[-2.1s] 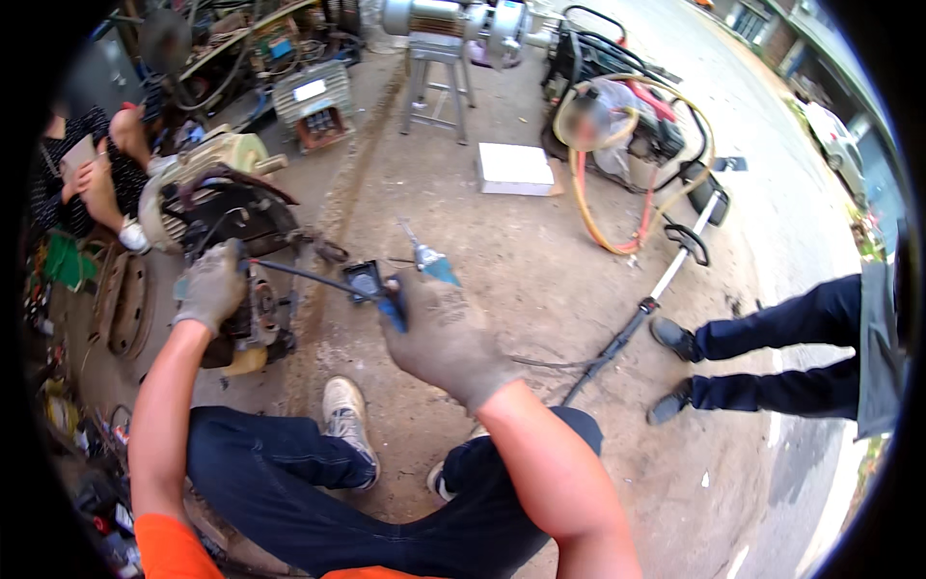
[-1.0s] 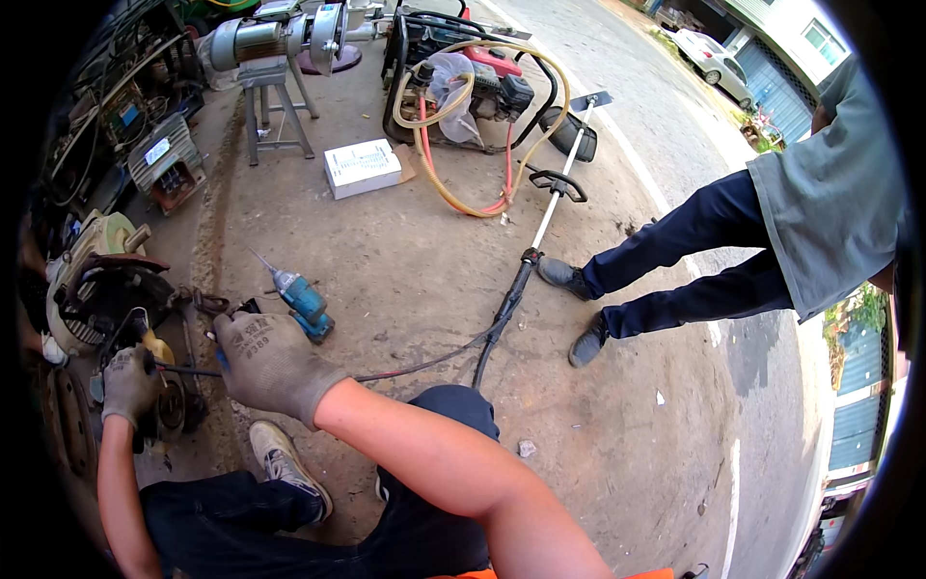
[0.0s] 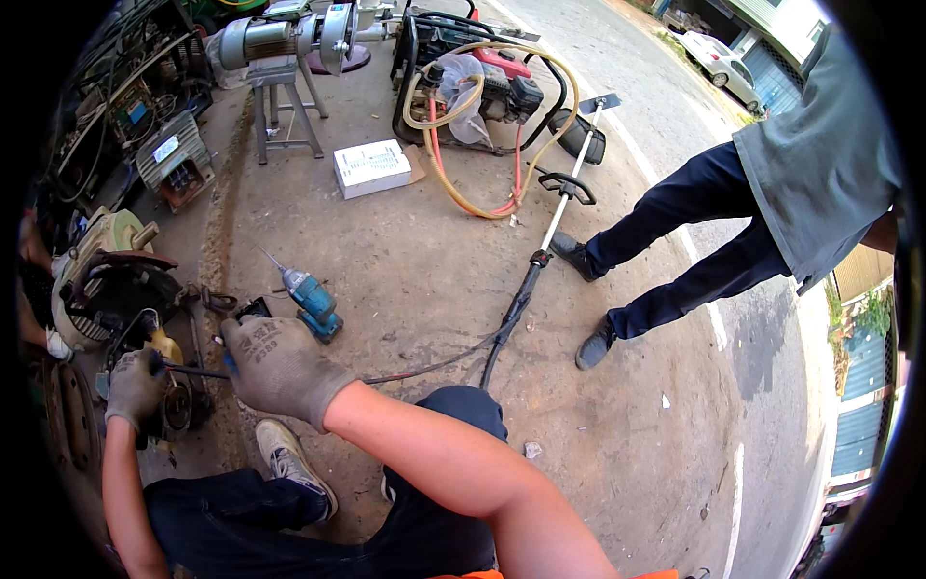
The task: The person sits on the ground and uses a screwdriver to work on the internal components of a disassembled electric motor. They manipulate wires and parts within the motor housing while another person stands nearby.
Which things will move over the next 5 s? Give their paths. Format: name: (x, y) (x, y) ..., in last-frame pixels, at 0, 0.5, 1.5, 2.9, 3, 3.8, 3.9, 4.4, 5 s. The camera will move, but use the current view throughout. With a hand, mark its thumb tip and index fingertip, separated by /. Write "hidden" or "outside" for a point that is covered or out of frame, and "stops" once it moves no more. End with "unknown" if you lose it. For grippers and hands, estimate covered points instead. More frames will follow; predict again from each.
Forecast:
black throttle cable: (379, 381) (375, 381) (378, 388) (381, 394) (365, 396) (332, 403) (340, 404) (326, 405) (343, 400)
left hand: (158, 373)/(147, 354) (169, 391)/(158, 372) (170, 391)/(157, 370) (162, 366)/(161, 355) (162, 370)/(161, 360) (167, 378)/(158, 366) (168, 382)/(158, 368) (159, 377)/(152, 364) (156, 376)/(147, 351)
right hand: (234, 361)/(238, 343) (234, 366)/(238, 351) (232, 373)/(234, 359) (228, 346)/(228, 350) (217, 363)/(210, 356) (189, 383)/(185, 369) stops

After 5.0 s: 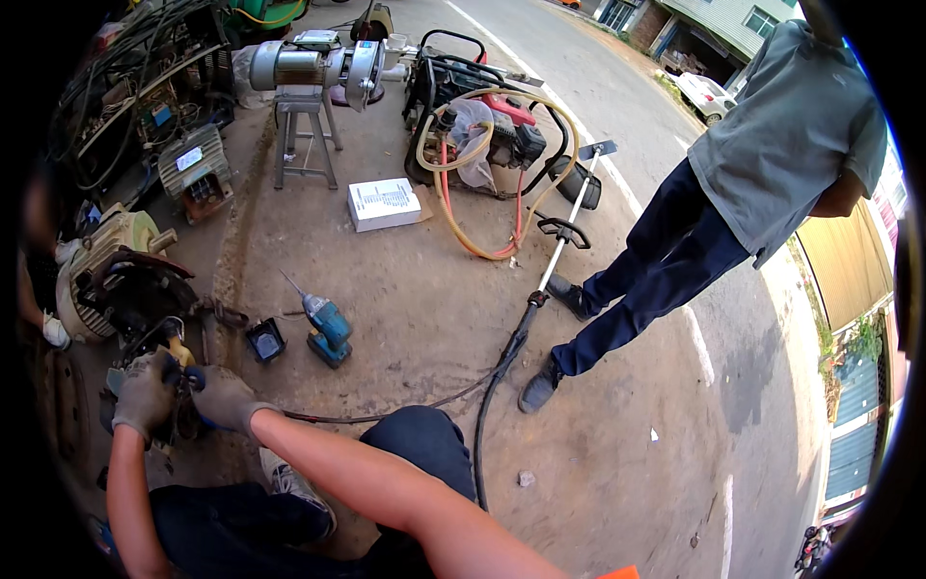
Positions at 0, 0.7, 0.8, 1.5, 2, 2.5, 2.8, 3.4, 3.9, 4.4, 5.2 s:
black throttle cable: (354, 420) (360, 416) (353, 413) (340, 406) (306, 403) (307, 403) (344, 407) (327, 388) (323, 395) (308, 407) (308, 407)
small metal wrench: hidden hidden hidden (356, 294) (295, 315) hidden hidden hidden hidden (233, 298) (344, 286)
left hand: (170, 380)/(162, 354) (167, 380)/(158, 352) (161, 381)/(152, 354) (195, 374)/(180, 341) (182, 391)/(169, 342) (183, 381)/(177, 361) (179, 368)/(174, 355) (172, 356)/(167, 347) (176, 358)/(171, 350) (217, 308)/(207, 286) (101, 311)/(101, 309)
right hand: (199, 387)/(194, 380) (192, 385)/(191, 381) (184, 382)/(185, 377) (378, 212)/(361, 222) (283, 256)/(279, 278) (248, 317)/(251, 329) (196, 349)/(197, 350) (190, 377)/(188, 351) (199, 379)/(203, 355) (238, 301)/(243, 281) (347, 203)/(327, 210)

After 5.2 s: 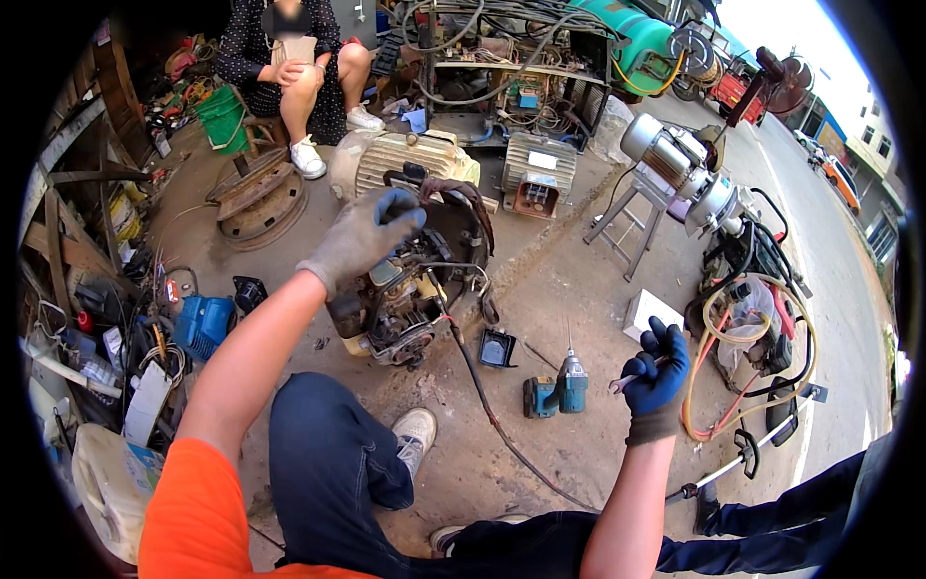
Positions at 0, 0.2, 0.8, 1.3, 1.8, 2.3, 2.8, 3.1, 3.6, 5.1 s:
black throttle cable: (509, 441) (509, 441) (484, 432) hidden hidden hidden (586, 499) (587, 508) (587, 504) outside
small metal wrench: (622, 384) (600, 388) hidden hidden hidden hidden hidden hidden hidden hidden
left hand: (423, 216)/(412, 210) (424, 309)/(392, 254) (411, 314)/(406, 259) (410, 321)/(407, 263) (413, 321)/(410, 263) (412, 319)/(407, 262) (407, 316)/(400, 260) (409, 316)/(403, 260) (407, 315)/(398, 258) (365, 268)/(369, 227)
right hand: (674, 329)/(656, 320) (648, 326)/(625, 323) (449, 314)/(460, 302) (432, 308)/(446, 301) (429, 303)/(452, 296) (429, 302)/(449, 297) (427, 304)/(446, 300) (431, 305)/(450, 299) (426, 318)/(443, 317) outside

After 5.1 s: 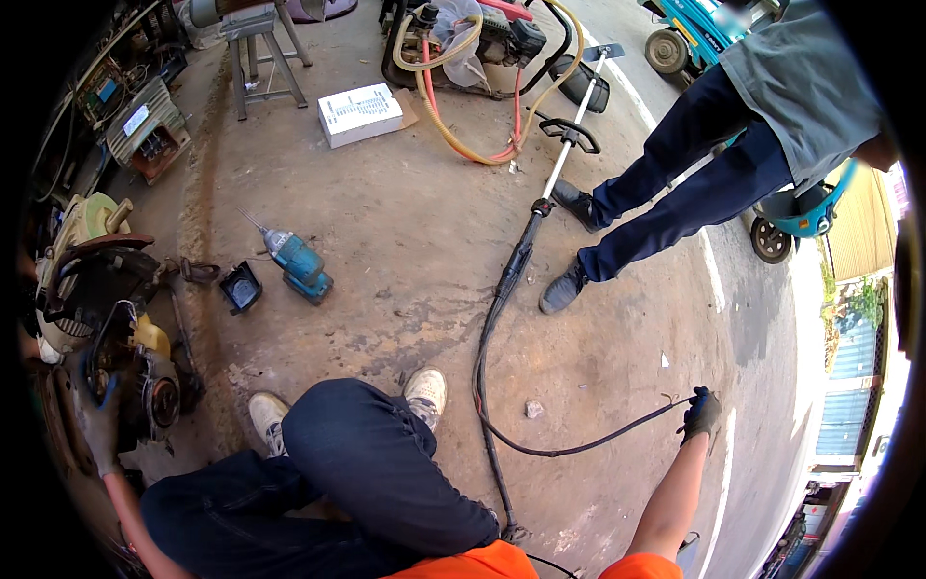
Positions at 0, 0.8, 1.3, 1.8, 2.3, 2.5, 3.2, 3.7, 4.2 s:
black throttle cable: (538, 453) (547, 444) (467, 319) stops
small metal wrench: hidden hidden hidden (160, 472) (221, 531) hidden hidden hidden (225, 536)
left hand: (105, 380)/(79, 353) (105, 373)/(84, 348) (133, 371)/(96, 322) (194, 473)/(181, 451) (249, 532)/(242, 539) (174, 500)/(150, 499) (131, 380)/(95, 349) (130, 396)/(93, 363) (125, 387)/(93, 364)
right hand: (699, 386)/(695, 389) (662, 482)/(666, 483) (516, 254)/(509, 242) (150, 443)/(150, 435) (193, 315)/(194, 309) (183, 293)/(182, 278) (154, 324)/(159, 314) (163, 345)/(171, 340) (128, 331)/(134, 333)

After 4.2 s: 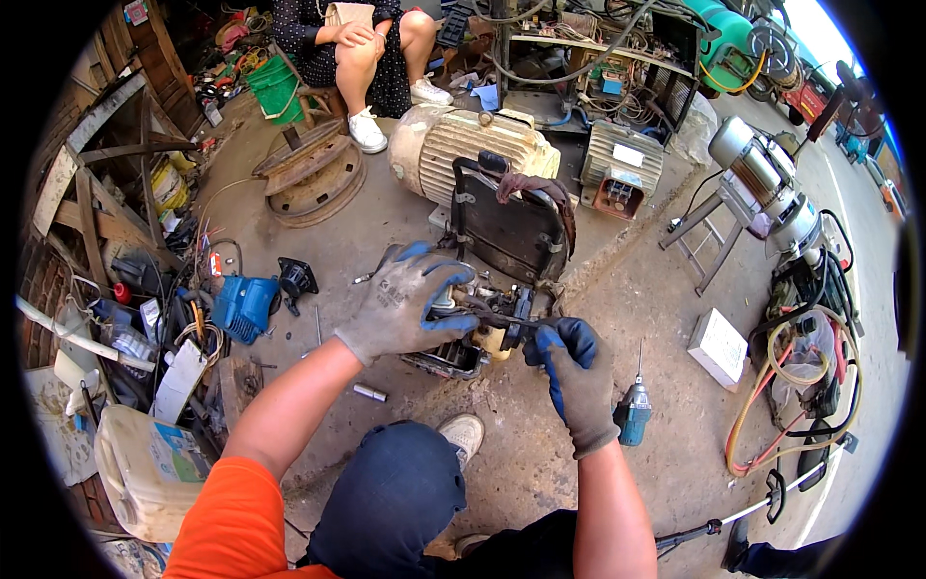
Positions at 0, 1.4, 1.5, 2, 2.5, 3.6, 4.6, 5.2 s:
left hand: (466, 326)/(466, 272) (346, 435)/(336, 414) (356, 431)/(346, 409) (335, 465)/(321, 424) (345, 462)/(328, 432) (533, 433)/(517, 431) outside unknown

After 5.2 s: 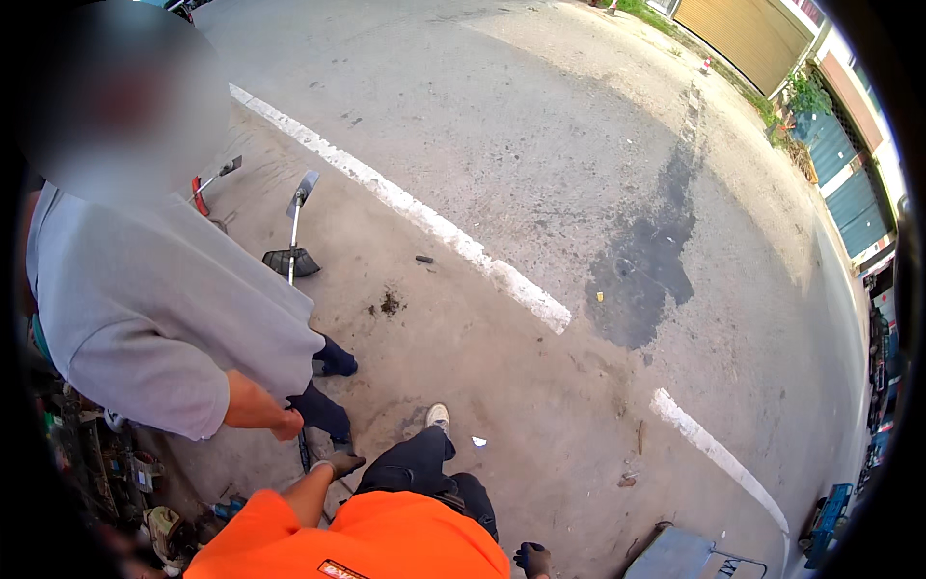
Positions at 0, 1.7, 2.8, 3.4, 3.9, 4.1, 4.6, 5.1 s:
left hand: (364, 461)/(357, 465) (471, 60)/(467, 65) (478, 6)/(476, 10) outside outside outside outside outside
right hand: (513, 544)/(514, 543) (566, 98)/(564, 103) (544, 20)/(544, 23) (534, 11)/(534, 13) outside outside outside outside

